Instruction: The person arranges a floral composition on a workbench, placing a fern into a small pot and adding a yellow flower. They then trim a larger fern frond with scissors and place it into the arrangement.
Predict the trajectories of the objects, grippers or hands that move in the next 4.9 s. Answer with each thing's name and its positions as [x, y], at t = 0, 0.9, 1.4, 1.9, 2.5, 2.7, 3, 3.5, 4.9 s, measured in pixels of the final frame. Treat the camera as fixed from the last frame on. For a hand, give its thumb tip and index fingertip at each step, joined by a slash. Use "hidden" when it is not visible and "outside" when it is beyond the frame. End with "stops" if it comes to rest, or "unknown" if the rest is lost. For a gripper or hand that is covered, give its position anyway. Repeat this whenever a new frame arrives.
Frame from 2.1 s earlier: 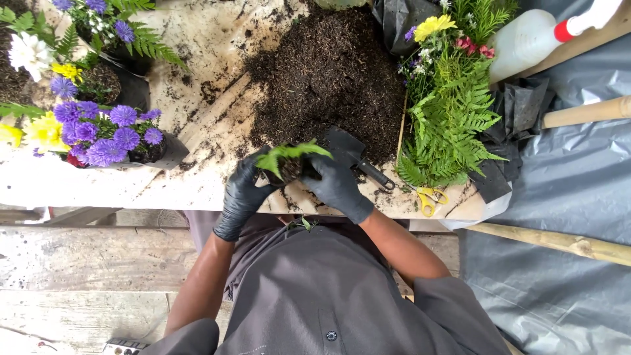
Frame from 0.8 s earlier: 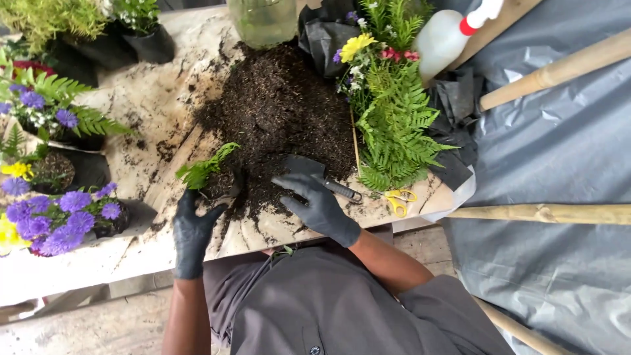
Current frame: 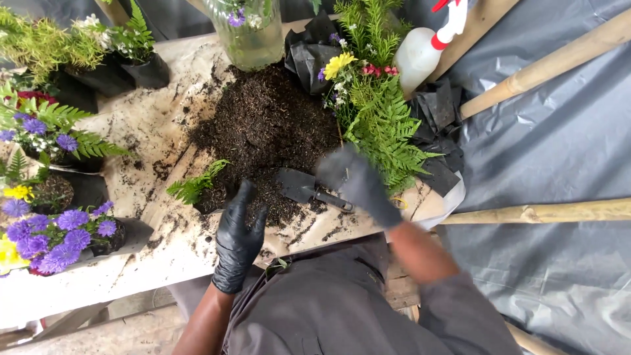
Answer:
small black pot with fern sprig: [213, 195] [213, 195] [213, 195] [213, 195] [213, 195] [213, 195] [213, 195] [214, 204] [222, 209]
yellow flower: [339, 65] [341, 63] [345, 50] [341, 66] [231, 192] [224, 192] [209, 183] [206, 185] [207, 200]
left hand: [266, 206]/[247, 185] [270, 229]/[265, 213] [274, 229]/[268, 214] [268, 206]/[262, 195] [238, 217]/[235, 211] [226, 217]/[224, 213] [205, 211]/[192, 207] [219, 210]/[184, 199] [226, 207]/[197, 198]
right hand: [334, 171]/[324, 165] [344, 70]/[353, 78] [348, 60]/[345, 60] [328, 86]/[335, 72] [235, 202]/[231, 188] [231, 202]/[222, 189] [215, 191]/[207, 176] [215, 190]/[206, 177] [213, 203]/[212, 194]

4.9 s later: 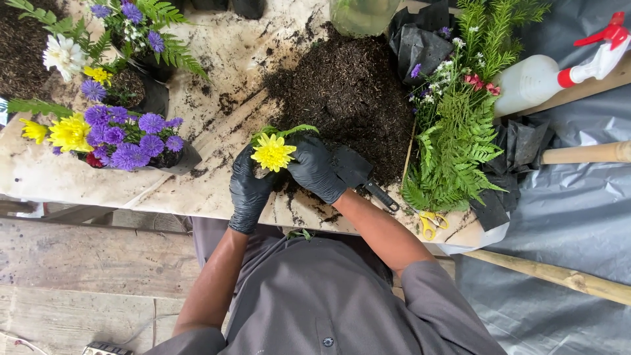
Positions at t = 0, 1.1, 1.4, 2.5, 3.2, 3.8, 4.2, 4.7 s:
small black pot with fern sprig: [270, 164] [267, 159] [268, 159] [268, 154] [273, 156] [274, 155] [275, 150] [274, 109]
yellow flower: [272, 152] [277, 148] [277, 149] [263, 145] [269, 148] [272, 147] [274, 139] [270, 92]
left hand: [280, 164]/[257, 146] [269, 172]/[250, 159] [274, 169]/[252, 152] [270, 179]/[253, 160] [293, 172]/[252, 146] [305, 160]/[244, 134] [298, 155]/[241, 129] [299, 115]/[252, 87]
right hand: [275, 157]/[278, 148] [278, 157]/[278, 146] [277, 155]/[281, 145] [358, 204]/[356, 197] [346, 215]/[342, 211] [345, 216]/[341, 212] [346, 216]/[342, 212] [349, 222]/[348, 213]

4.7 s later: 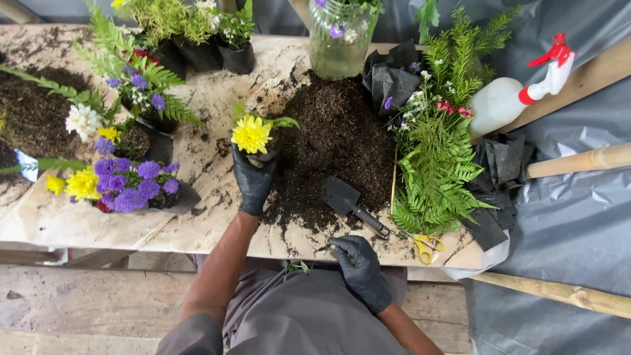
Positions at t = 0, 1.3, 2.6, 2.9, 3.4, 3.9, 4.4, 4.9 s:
small black pot with fern sprig: [258, 148] [275, 56] [269, 54] [269, 63] stops
yellow flower: [251, 134] [268, 36] [262, 33] stops
left hand: [280, 152]/[235, 131] [294, 65]/[260, 40] [290, 61]/[267, 45] [275, 75]/[254, 63] [325, 171]/[325, 161] [279, 200]/[278, 184] [290, 213]/[288, 198] [294, 223]/[294, 209]
right hand: [334, 248]/[332, 239] [343, 233]/[338, 226] [341, 237]/[334, 230] [342, 236]/[336, 228] [332, 227]/[335, 206] [374, 233]/[374, 223] [418, 188]/[421, 184] [424, 133]/[432, 124]

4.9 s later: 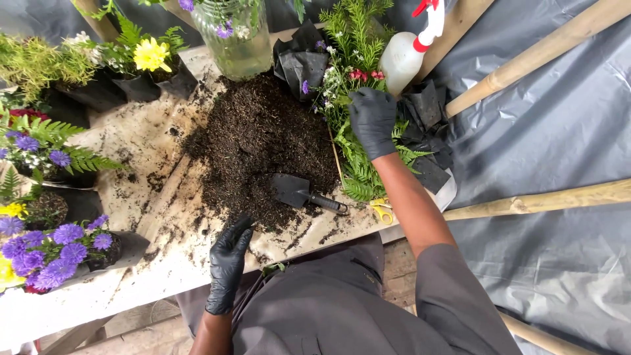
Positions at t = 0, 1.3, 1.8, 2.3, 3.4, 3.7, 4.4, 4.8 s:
large fern frond: [367, 123] [336, 186] [264, 133] [261, 128] [232, 152] [237, 143] [242, 152] [245, 150]
left hand: [252, 231]/[248, 218] [290, 175]/[299, 170] [295, 169]/[291, 172] [275, 168]/[276, 167] [257, 177]/[249, 177] [252, 179]/[251, 182] [263, 184]/[258, 186] [266, 183]/[263, 185]
right hand: [348, 105]/[352, 94] [330, 162]/[328, 165] [327, 171]/[319, 163] [317, 195]/[312, 186] [370, 198]/[368, 191] [388, 215]/[390, 201] [388, 223]/[393, 207] [386, 225]/[393, 208]

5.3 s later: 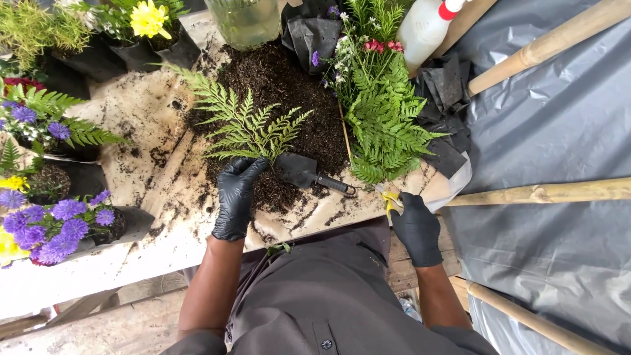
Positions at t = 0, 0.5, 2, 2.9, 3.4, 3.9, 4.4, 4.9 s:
large fern frond: [246, 122] [252, 122] [297, 132] [307, 134] [355, 113] [376, 89] [364, 83] [358, 95]
yellow-handled scissors: [389, 199] [388, 203] [327, 202] [333, 196] [360, 180] [370, 165] [367, 169] [366, 169]
left hand: [270, 159]/[268, 163] [274, 157]/[271, 159] [306, 175]/[306, 175] [314, 174]/[310, 175] [355, 147]/[350, 152] [378, 125]/[368, 130] [367, 128]/[359, 131] [363, 135]/[357, 142]
right hand: [391, 212]/[401, 194] [390, 216]/[398, 197] [323, 209]/[323, 183] [331, 201]/[332, 180] [352, 191]/[357, 169] [360, 180]/[366, 162] [353, 186]/[358, 166] [354, 184]/[363, 160]

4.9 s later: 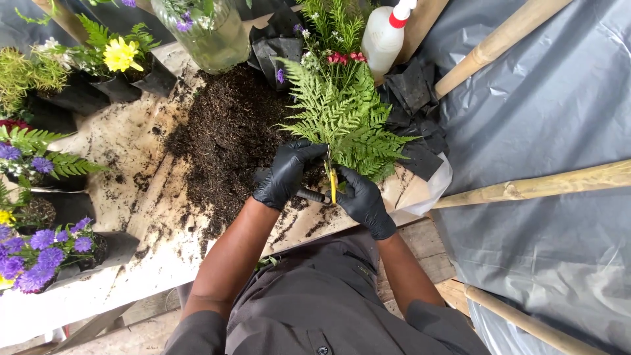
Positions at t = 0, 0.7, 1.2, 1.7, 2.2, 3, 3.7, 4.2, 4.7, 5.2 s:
large fern frond: [319, 107] [307, 94] [302, 99] [303, 102] [300, 103] [294, 103] [293, 103] [270, 102] [273, 122] [259, 130]
yellow-handled scissors: [332, 178] [335, 188] [324, 192] [323, 187] [322, 186] [318, 187] [319, 186] [328, 188] [405, 194] [405, 176]
left hand: [329, 145]/[325, 152] [323, 132]/[318, 135] [326, 142]/[319, 146] [319, 147]/[313, 151] [318, 145]/[312, 150] [317, 141]/[311, 148] [314, 146]/[309, 150] [300, 139]/[297, 147] [298, 162]/[287, 163] [285, 168]/[280, 177]
right hand: [330, 193]/[336, 169] [326, 206]/[329, 182] [321, 204]/[316, 187] [321, 200]/[317, 188] [319, 197]/[315, 185] [314, 197]/[309, 185] [313, 197]/[311, 184] [320, 209]/[326, 185] [394, 208]/[412, 193] [395, 189]/[412, 177]

